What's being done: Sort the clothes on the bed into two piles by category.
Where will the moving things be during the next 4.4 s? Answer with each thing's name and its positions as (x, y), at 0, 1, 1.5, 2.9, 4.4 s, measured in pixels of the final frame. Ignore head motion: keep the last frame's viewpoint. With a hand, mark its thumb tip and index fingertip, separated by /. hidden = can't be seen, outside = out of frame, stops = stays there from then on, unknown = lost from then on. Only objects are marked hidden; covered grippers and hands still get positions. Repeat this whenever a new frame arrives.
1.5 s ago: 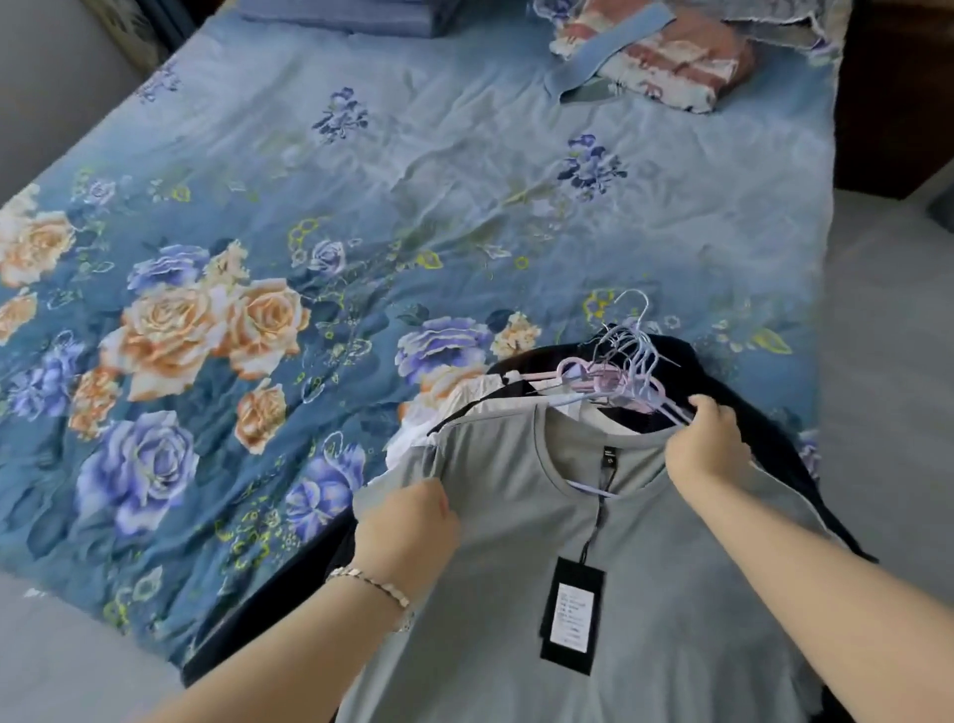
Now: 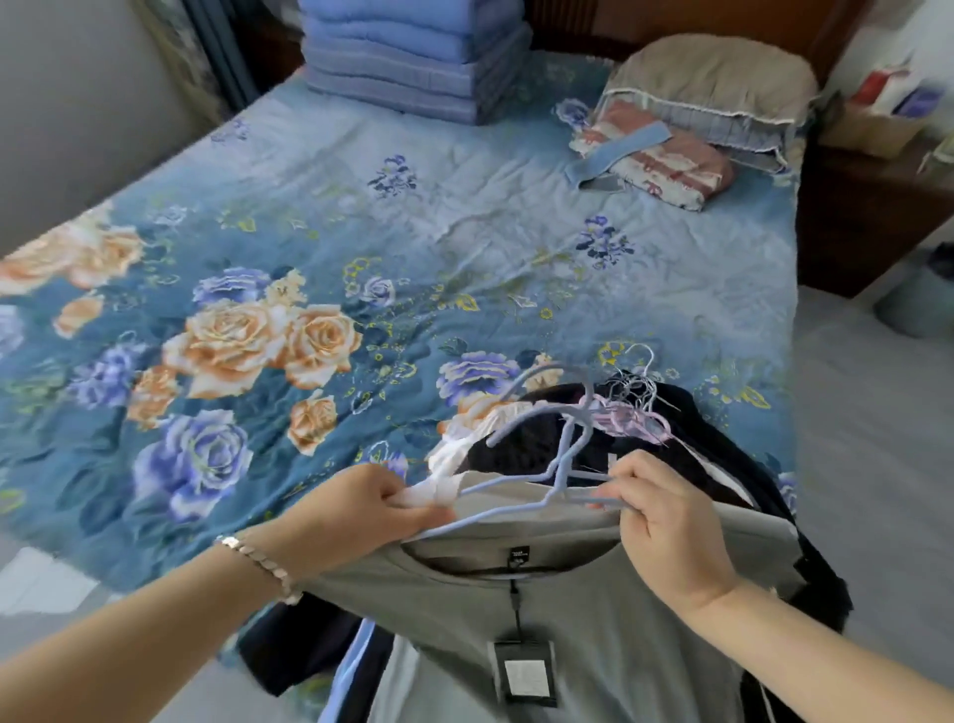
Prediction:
gray T-shirt with black hang tag: (559, 656) outside outside outside outside
white T-shirt with black lettering: (730, 529) outside outside (41, 320) (62, 351)
left hand: (439, 510)/(364, 519) outside outside (33, 205)/(54, 202) outside
right hand: (629, 498)/(582, 500) outside outside outside outside

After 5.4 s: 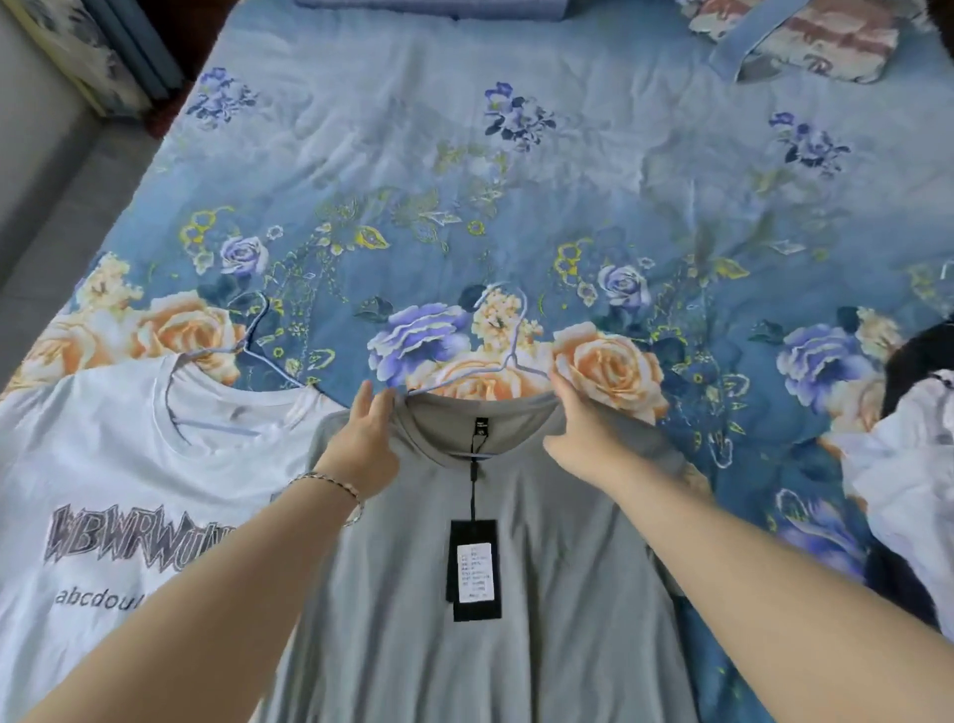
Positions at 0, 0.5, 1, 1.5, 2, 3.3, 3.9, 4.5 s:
gray T-shirt with black hang tag: (492, 611) (375, 518) stops
black button shirt with white V: outside outside outside outside outside outside (822, 674) (726, 613)
left hand: (380, 449)/(389, 385) (617, 468)/(645, 482) (936, 470)/(947, 483) (902, 466)/(939, 474) outside unknown
right hand: (549, 432)/(542, 369) (732, 542)/(699, 537) outside outside outside unknown

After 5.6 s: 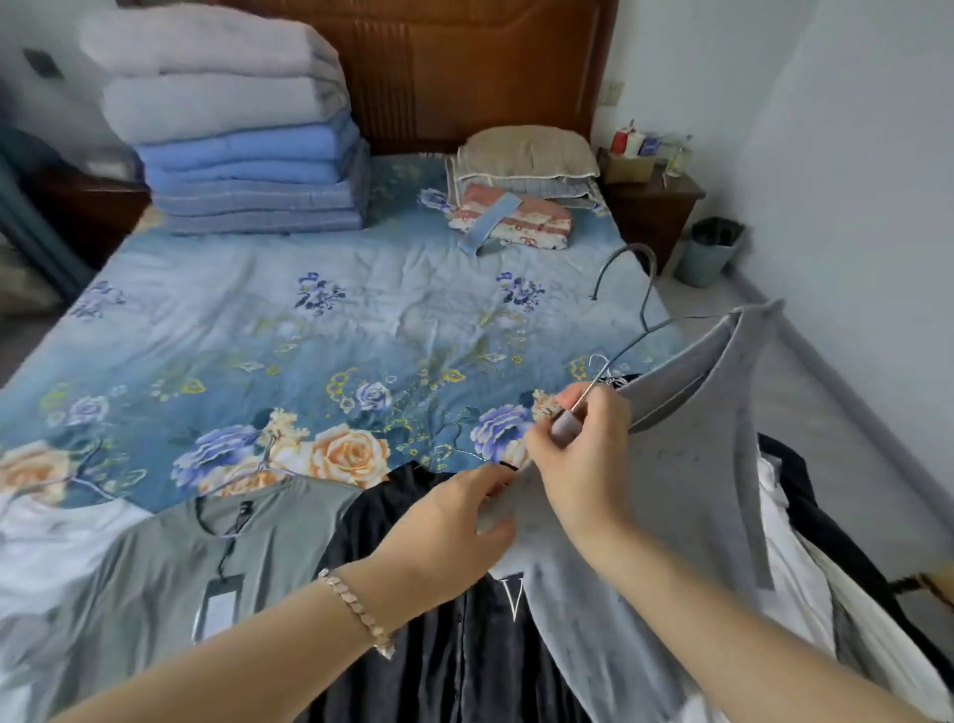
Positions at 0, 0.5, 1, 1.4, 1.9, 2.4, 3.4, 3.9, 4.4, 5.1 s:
light gray patterned T-shirt: (671, 552) (132, 716) outside outside outside (267, 627) (221, 590) stops
white T-shirt with red script: (790, 581) (790, 581) (790, 581) (790, 581) (790, 581) (790, 581) (790, 581) (790, 581) (790, 581) (668, 441)
left hand: (503, 514)/(518, 483) outside unknown
right hand: (533, 422)/(549, 406) (86, 565)/(164, 486) (77, 672)/(68, 641) outside (88, 709)/outside (275, 460)/(281, 474) (425, 539)/(423, 550) (642, 522)/(640, 533) (596, 432)/(606, 419) (615, 419)/(606, 413)

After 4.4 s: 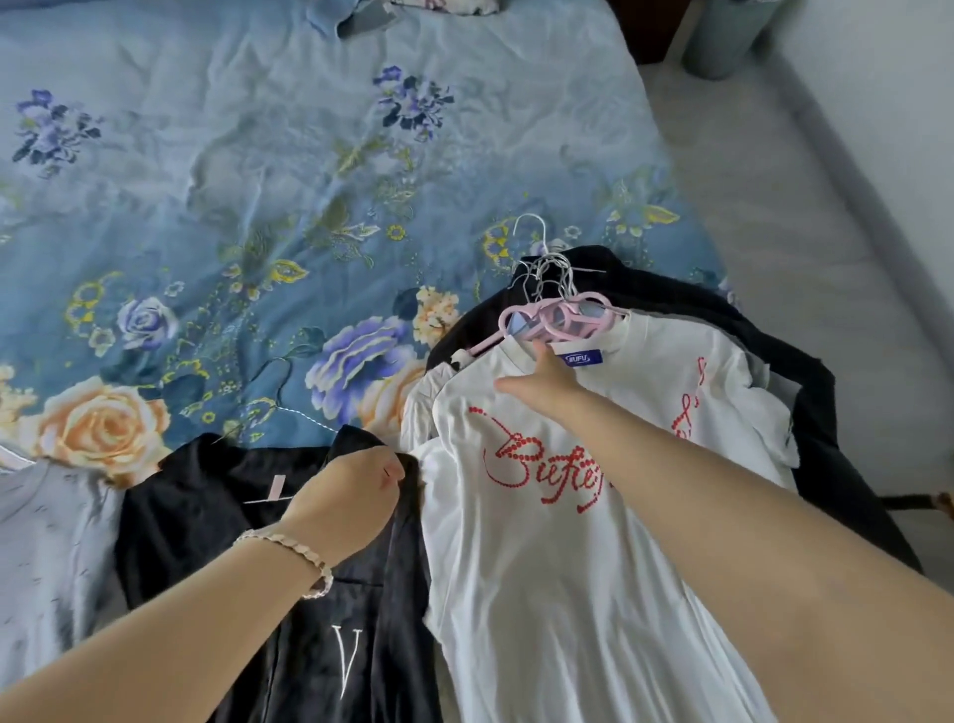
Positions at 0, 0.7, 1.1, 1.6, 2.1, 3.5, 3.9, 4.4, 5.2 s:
white T-shirt with red script: (611, 537) (619, 516) (649, 657) hidden hidden outside outside outside hidden
left hand: (388, 468)/(399, 469) (331, 502)/(356, 503) outside/(212, 717) unknown
right hand: (495, 380)/(522, 344) (526, 358)/(514, 344) (446, 450)/(416, 413) unknown

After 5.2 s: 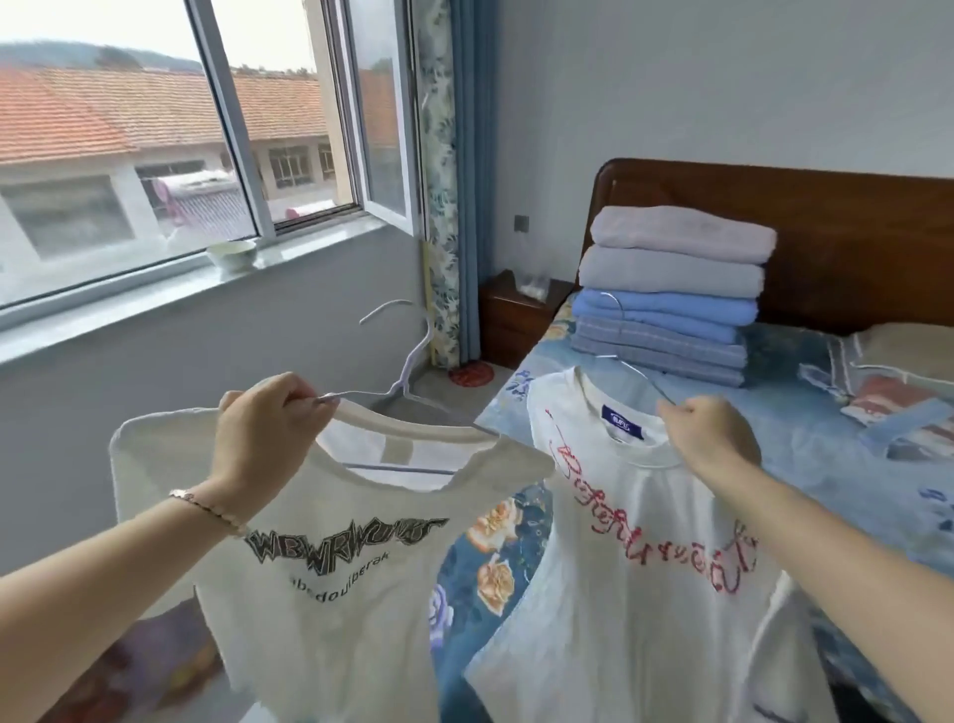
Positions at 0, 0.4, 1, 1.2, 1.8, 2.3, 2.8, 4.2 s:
white T-shirt with black lettering: (335, 574) (400, 622) (429, 710) (428, 722) outside (379, 596) (440, 555) (567, 663)
white T-shirt with red script: (648, 589) (459, 428) (492, 510) (446, 522) (358, 539) (423, 485) (482, 486) hidden
left hand: (332, 391)/(315, 410) (368, 390)/(342, 399) (273, 444)/(268, 460) (335, 519)/(311, 481) (275, 432)/(235, 468) (381, 432)/(374, 443) (459, 457)/(452, 462) outside
right hand: (660, 399)/(671, 433) (503, 430)/(548, 439) (528, 455)/(556, 476) (502, 474)/(531, 484) (399, 508)/(413, 530) (459, 484)/(470, 485) (518, 487)/(523, 497) outside

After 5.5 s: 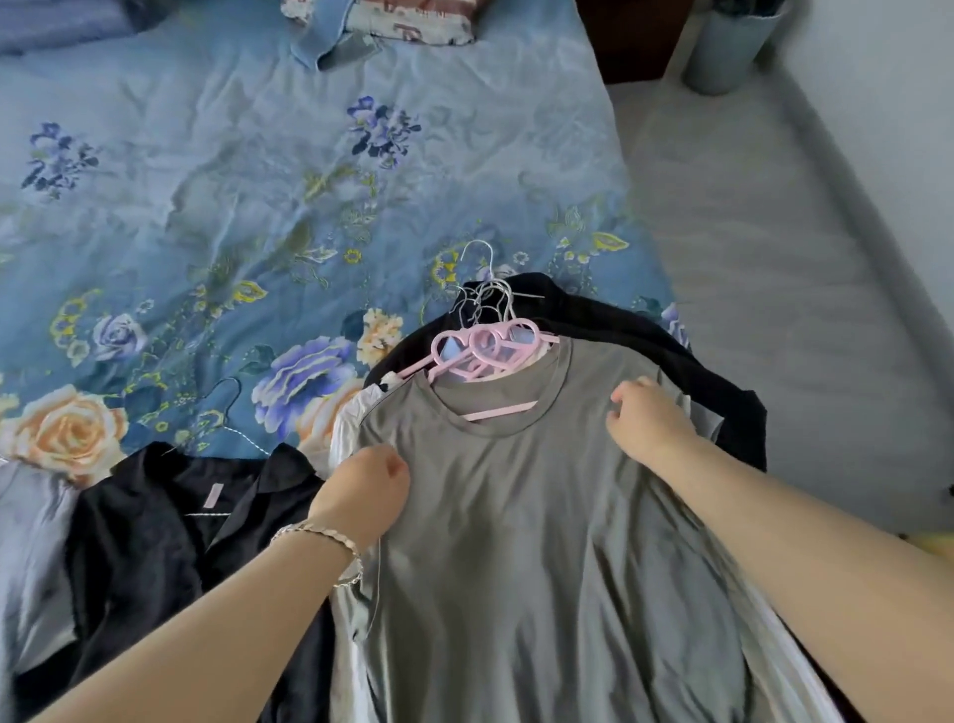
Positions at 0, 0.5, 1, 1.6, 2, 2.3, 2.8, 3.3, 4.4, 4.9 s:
light gray patterned T-shirt: (30, 566) (30, 566) (30, 566) (30, 566) (30, 566) (30, 566) (30, 566) outside outside outside
olive gray T-shirt on pink heart hanger: (537, 559) (536, 549) (544, 607) hidden hidden hidden outside outside outside outside
left hand: (395, 460)/(398, 476) (407, 451)/(413, 463) (373, 534)/(382, 547) unknown
right hand: (611, 401)/(614, 389) (565, 344)/(579, 338) (557, 439)/(540, 428) unknown

